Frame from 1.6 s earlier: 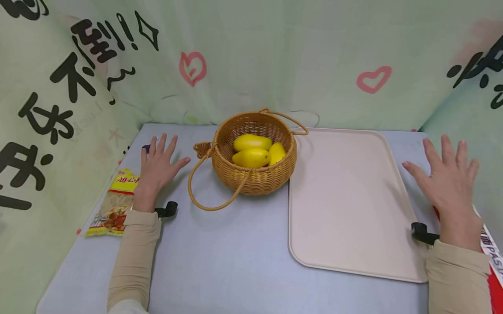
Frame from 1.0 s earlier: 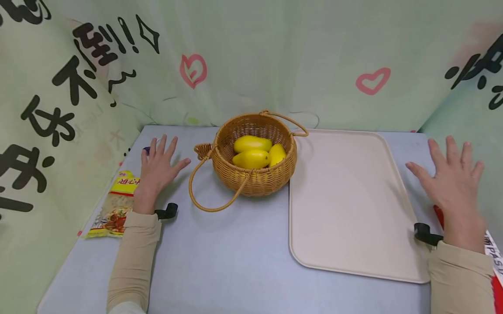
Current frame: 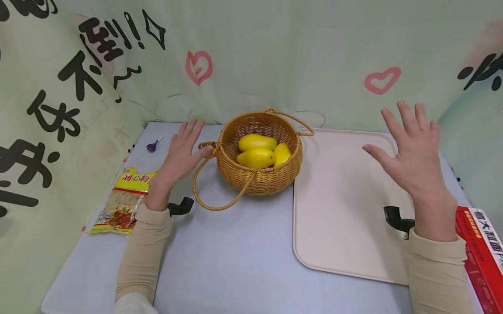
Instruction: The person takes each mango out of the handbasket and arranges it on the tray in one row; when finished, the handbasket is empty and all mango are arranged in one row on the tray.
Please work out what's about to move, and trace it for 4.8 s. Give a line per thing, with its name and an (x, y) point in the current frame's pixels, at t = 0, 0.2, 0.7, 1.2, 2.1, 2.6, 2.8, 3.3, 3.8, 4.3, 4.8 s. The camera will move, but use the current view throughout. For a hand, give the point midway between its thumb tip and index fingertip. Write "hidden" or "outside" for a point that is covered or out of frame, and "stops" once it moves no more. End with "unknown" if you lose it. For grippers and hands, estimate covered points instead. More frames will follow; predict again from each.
yellow mango: (256, 158) (256, 158) (256, 158) (256, 158) (253, 159) (253, 159) (253, 157) (253, 135) (307, 106) (348, 125) (322, 142)
left hand: (216, 134) (223, 136) (233, 139) (237, 141) (239, 140) unknown
right hand: (378, 128) (357, 128) (301, 131) (268, 142) (262, 155) (261, 157) (259, 155) (264, 135) (317, 110) (355, 126) (324, 140)

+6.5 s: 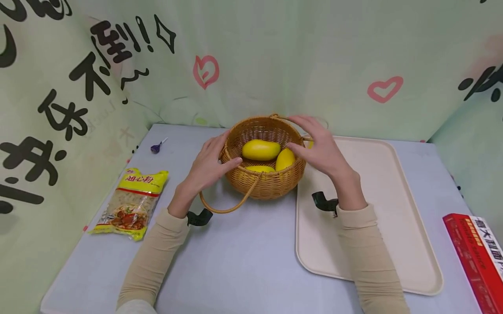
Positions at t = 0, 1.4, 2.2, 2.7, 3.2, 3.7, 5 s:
yellow mango: (285, 160) hidden (270, 162) (263, 158) (266, 143) (285, 127) (342, 152)
right hand: (293, 133) (281, 165) (273, 164) (266, 159) (265, 144) (284, 124) (348, 138)

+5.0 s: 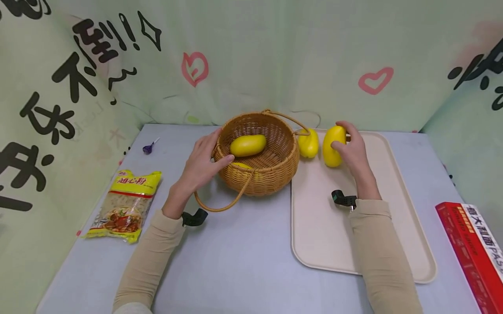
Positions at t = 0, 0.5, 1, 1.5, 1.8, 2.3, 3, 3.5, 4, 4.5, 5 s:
yellow mango: (248, 146) (248, 146) (248, 146) (248, 146) (248, 146) (248, 146) (248, 146) (243, 148) (243, 147) (245, 153) (252, 160)
right hand: (340, 132) (341, 132) (344, 129) (342, 120) (329, 117) (282, 128) (251, 143) (252, 148) (254, 153) (254, 154) (257, 157)

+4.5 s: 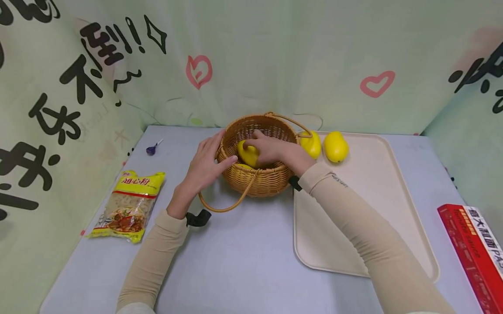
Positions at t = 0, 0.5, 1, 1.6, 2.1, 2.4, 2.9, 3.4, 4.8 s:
yellow mango: (248, 154) (254, 161) (251, 152) (266, 119) (311, 108) (339, 119) (358, 138) (358, 145) (363, 148)
right hand: (256, 156) (259, 159) (254, 153) (265, 122) (309, 107) (338, 114) (363, 135) (365, 138) (324, 112)

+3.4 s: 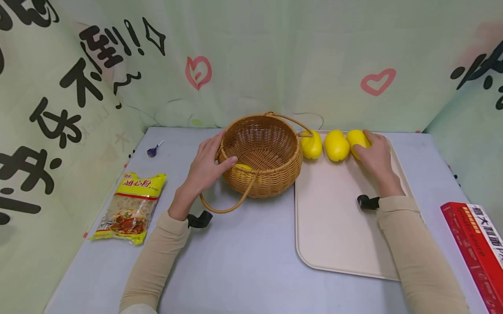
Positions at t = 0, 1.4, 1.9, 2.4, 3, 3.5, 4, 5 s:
yellow mango: (244, 167) (244, 167) (244, 167) (244, 167) (245, 166) (247, 166) (247, 164) (253, 144)
right hand: (366, 136) (324, 111) (278, 133) (253, 155) (249, 165) (245, 171) (246, 168) (260, 144)

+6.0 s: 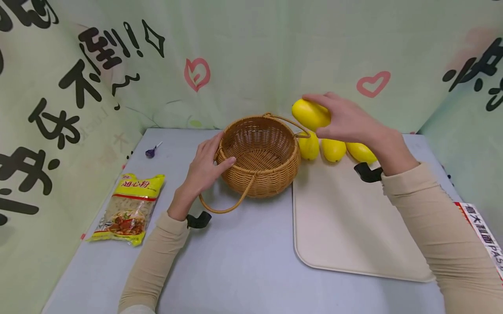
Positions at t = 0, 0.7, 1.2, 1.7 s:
yellow mango: (311, 114) (363, 124) (383, 133) (382, 148)
right hand: (316, 115) (365, 119) (387, 129) (386, 141)

